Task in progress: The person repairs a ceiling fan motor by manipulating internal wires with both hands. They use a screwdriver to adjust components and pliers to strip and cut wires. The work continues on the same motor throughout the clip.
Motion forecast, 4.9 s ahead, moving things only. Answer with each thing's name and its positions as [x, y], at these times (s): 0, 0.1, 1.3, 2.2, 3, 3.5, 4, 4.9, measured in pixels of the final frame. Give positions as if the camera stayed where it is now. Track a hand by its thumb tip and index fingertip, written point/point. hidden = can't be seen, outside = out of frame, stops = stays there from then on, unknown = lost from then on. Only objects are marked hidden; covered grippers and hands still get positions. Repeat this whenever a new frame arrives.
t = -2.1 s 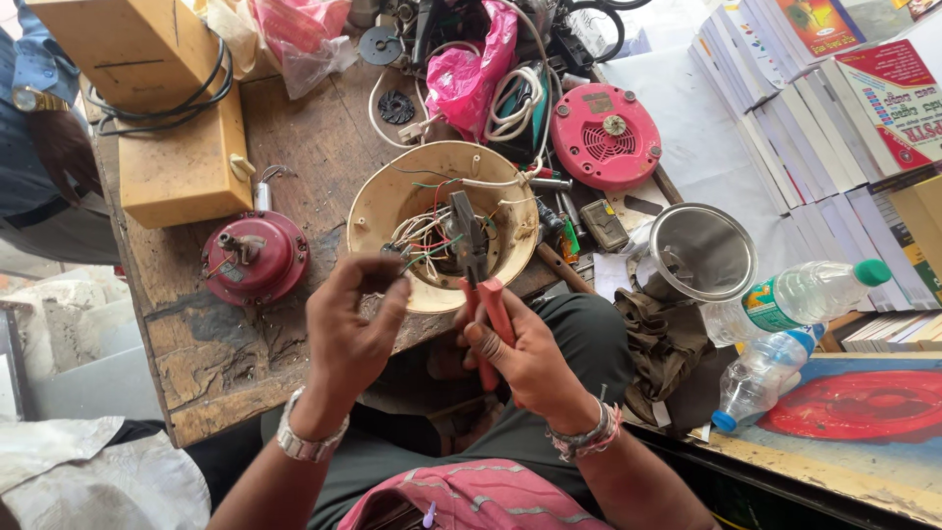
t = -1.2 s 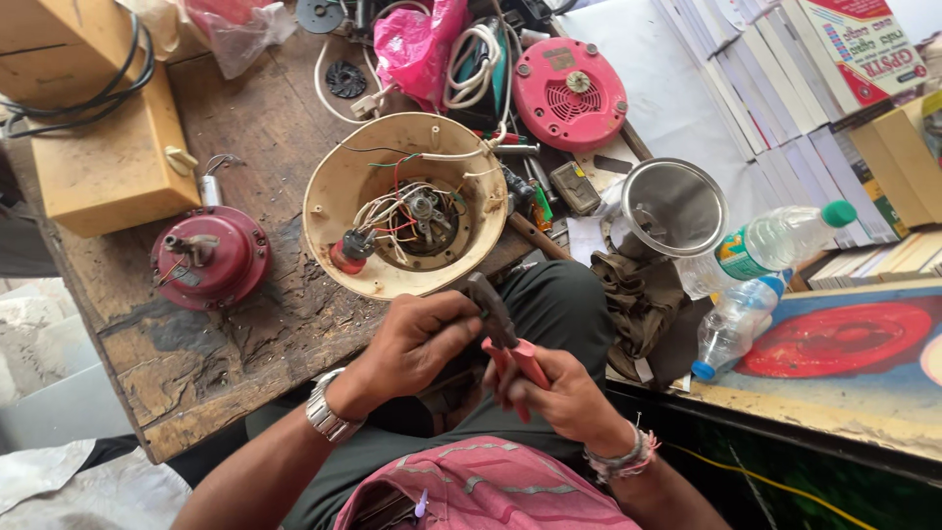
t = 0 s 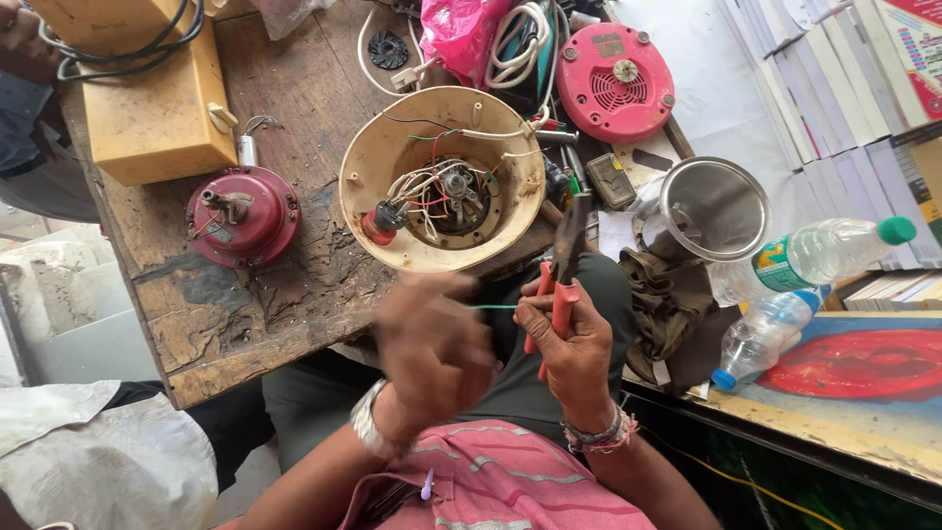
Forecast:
red-handled pliers: [561, 280] [556, 280] [519, 298] [540, 341] [573, 167] stops
short green wire: [495, 308] [496, 305] [513, 265] [493, 303] [489, 268] stops
left hand: [467, 317]/[440, 285] [508, 340]/[518, 307] [491, 292]/[493, 278] [440, 306]/[457, 306] [465, 272]/[475, 279] [476, 280]/[480, 275] [480, 276]/[487, 271] [483, 280]/[492, 269]
right hand: [525, 311]/[528, 300] [527, 315]/[528, 298] [506, 344]/[511, 309] [573, 366]/[536, 388] [538, 260]/[526, 235] [524, 264]/[524, 230] [518, 263]/[517, 245] [507, 264]/[510, 251]

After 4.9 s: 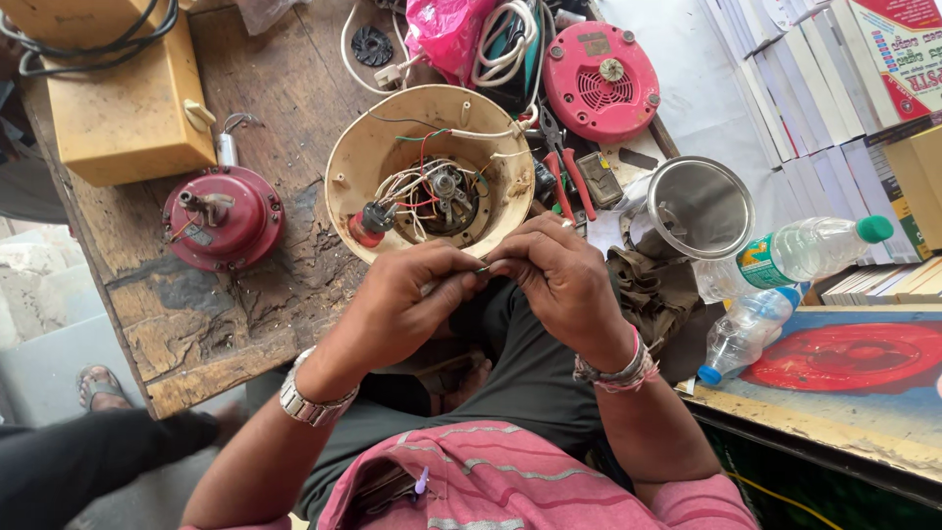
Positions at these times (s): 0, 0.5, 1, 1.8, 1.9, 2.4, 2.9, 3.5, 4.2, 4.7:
short green wire: [483, 268] [468, 265] [460, 286] [457, 296] [456, 299] [426, 249] [411, 214] stops
left hand: [473, 281]/[481, 270] [459, 283]/[455, 265] [456, 301]/[449, 288] [462, 313]/[447, 302] [459, 317]/[439, 304] [413, 242]/[399, 253] [391, 207]/[387, 214] [367, 202]/[364, 189] [368, 202]/[365, 189] [376, 203]/[384, 199]
right hand: [496, 265]/[499, 251] [482, 261]/[485, 251] [478, 285]/[473, 274] [476, 295]/[464, 284] [476, 296]/[464, 288] [437, 274]/[431, 249] [408, 220]/[403, 205] [423, 219]/[439, 215] [418, 217]/[432, 213] [408, 217]/[421, 209]

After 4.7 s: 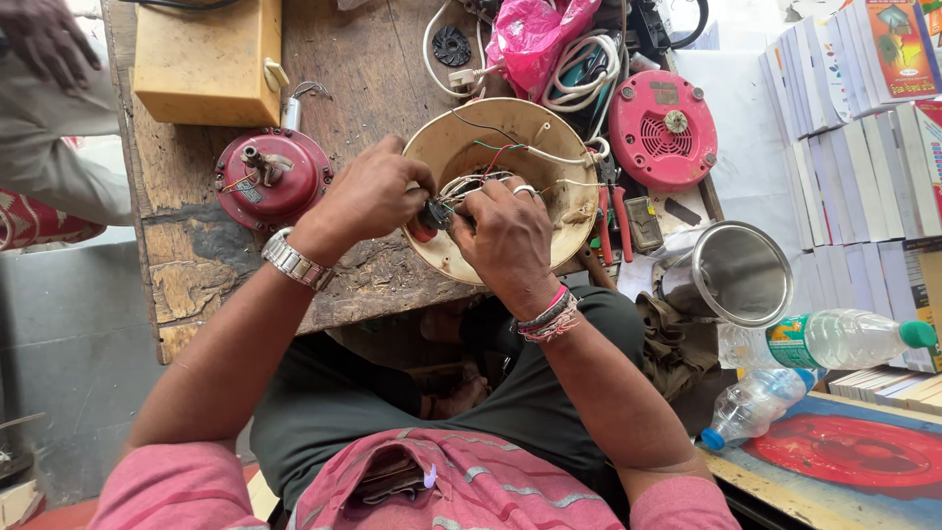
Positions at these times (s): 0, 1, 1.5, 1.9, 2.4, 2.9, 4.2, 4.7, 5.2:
short green wire: [455, 212] [446, 195] [441, 187] [441, 190] [441, 176] [440, 178] [457, 191] [450, 159] [435, 134]
left hand: [420, 198]/[428, 196] [428, 181]/[420, 157] [436, 183]/[429, 174] [436, 183]/[428, 183] [433, 207]/[430, 193] [432, 194]/[434, 175] [441, 199]/[450, 192] [440, 209]/[426, 187] [421, 200]/[427, 176]
right hand: [451, 219]/[467, 215] [442, 166]/[440, 158] [444, 206]/[462, 184] [438, 206]/[451, 194] [443, 196]/[451, 189] [431, 216]/[450, 193] [461, 205]/[462, 187] [447, 159]/[447, 152] [427, 152]/[420, 143]

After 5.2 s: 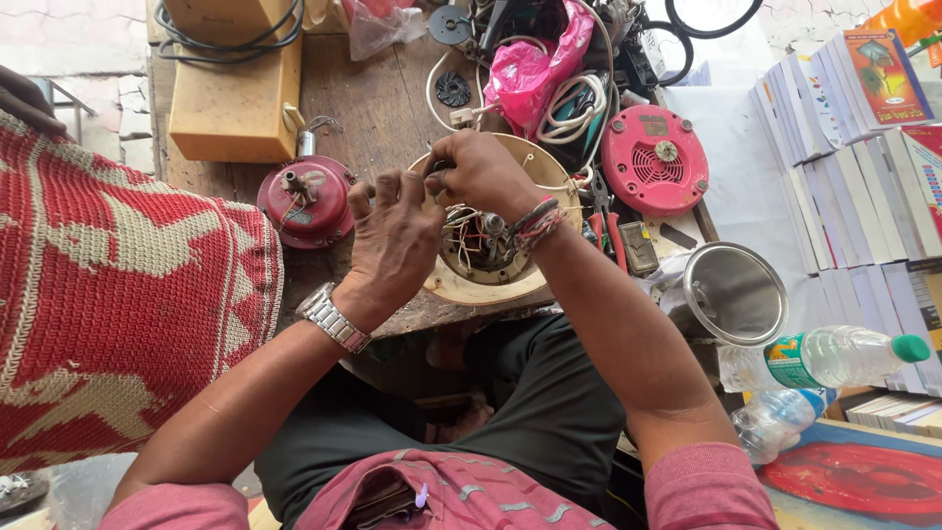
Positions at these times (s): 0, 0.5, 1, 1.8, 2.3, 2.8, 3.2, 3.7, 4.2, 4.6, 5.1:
left hand: [424, 228]/[429, 206] [435, 227]/[419, 220] [435, 219]/[432, 209] [424, 236]/[410, 224] [416, 223]/[401, 212] [415, 239]/[422, 231] [422, 244]/[416, 231] [430, 223]/[412, 218] [417, 188]/[411, 201] [428, 223]/[426, 228] [431, 214]/[447, 175]
right hand: [430, 185]/[424, 177] [410, 177]/[405, 164] [492, 245]/[493, 235] [489, 253]/[492, 245] [482, 257]/[482, 245] [488, 251]/[490, 242] [488, 252]/[490, 242] [488, 253]/[490, 243] [491, 251]/[492, 243] [490, 252]/[493, 244] [478, 238]/[470, 219]

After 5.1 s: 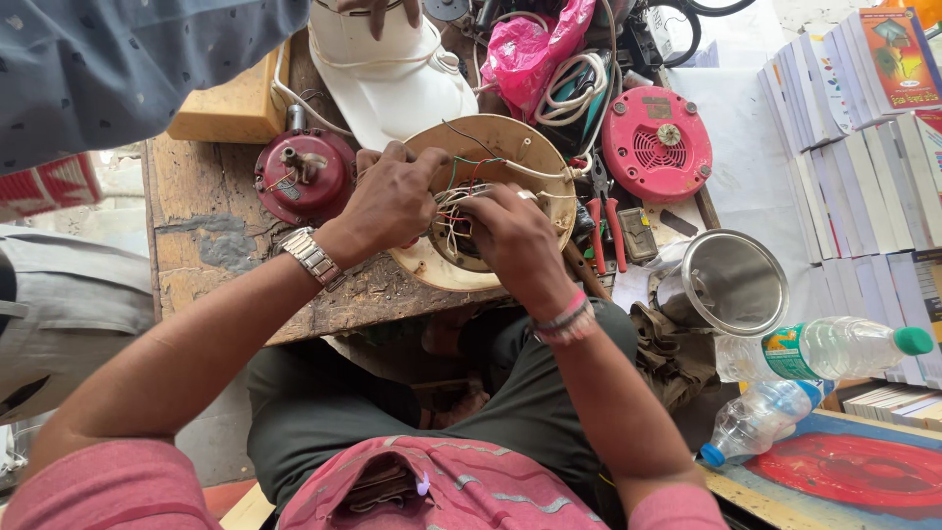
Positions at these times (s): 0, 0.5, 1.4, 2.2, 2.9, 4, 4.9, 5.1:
short green wire: hidden hidden hidden hidden [445, 178] [440, 201] [463, 199] [460, 199]
left hand: [426, 198]/[443, 157] [435, 200]/[442, 156] [428, 195]/[435, 170] [420, 208]/[412, 195] [439, 207]/[434, 207] [432, 210]/[432, 197] [435, 214]/[443, 200] [440, 208]/[445, 196]
right hand: [473, 223]/[465, 203] [450, 196]/[456, 192] [450, 220]/[450, 194] [445, 208]/[441, 176] [476, 164]/[465, 160] [460, 218]/[442, 185] [472, 189]/[488, 218] [466, 212]/[448, 183]

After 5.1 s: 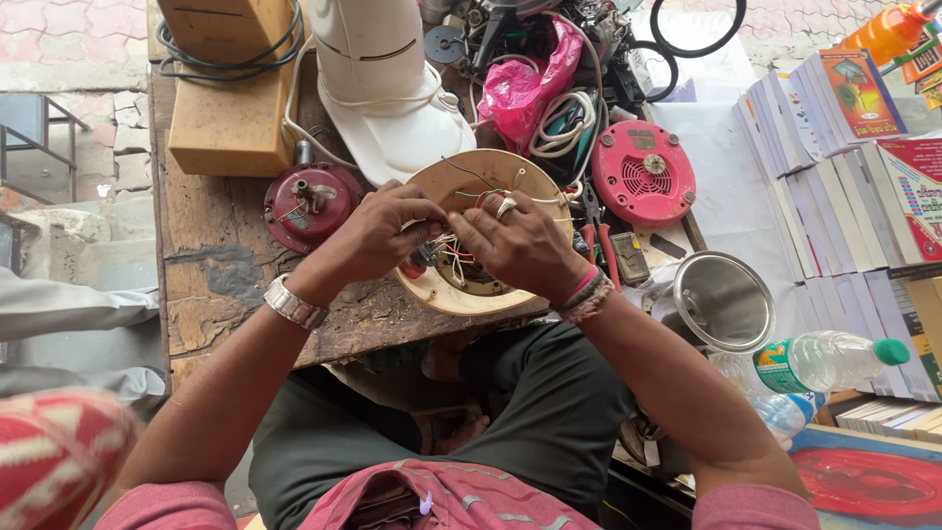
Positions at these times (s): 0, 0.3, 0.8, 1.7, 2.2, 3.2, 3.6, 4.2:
left hand: [441, 236]/[445, 225] [444, 240]/[443, 230] [441, 240]/[442, 227] [449, 234]/[445, 226] [452, 237]/[450, 226] [418, 256]/[410, 244] stops
right hand: [466, 240]/[449, 212] [461, 223]/[471, 228] [460, 242]/[469, 231] [473, 230]/[497, 234] [460, 224]/[478, 226] [465, 272]/[470, 263] stops

